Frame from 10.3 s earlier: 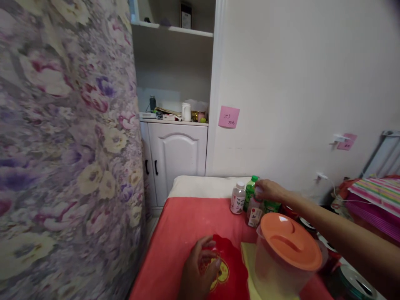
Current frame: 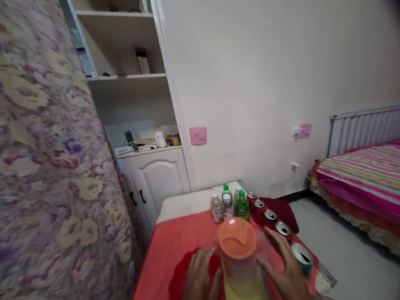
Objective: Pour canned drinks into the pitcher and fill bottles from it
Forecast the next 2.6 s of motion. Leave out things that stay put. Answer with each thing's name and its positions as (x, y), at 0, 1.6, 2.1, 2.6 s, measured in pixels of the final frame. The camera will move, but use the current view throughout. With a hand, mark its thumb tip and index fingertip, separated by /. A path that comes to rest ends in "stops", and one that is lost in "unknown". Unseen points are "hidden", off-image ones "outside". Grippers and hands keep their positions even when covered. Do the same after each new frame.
right hand: (262, 253)/(265, 232) (254, 248)/(258, 248) stops

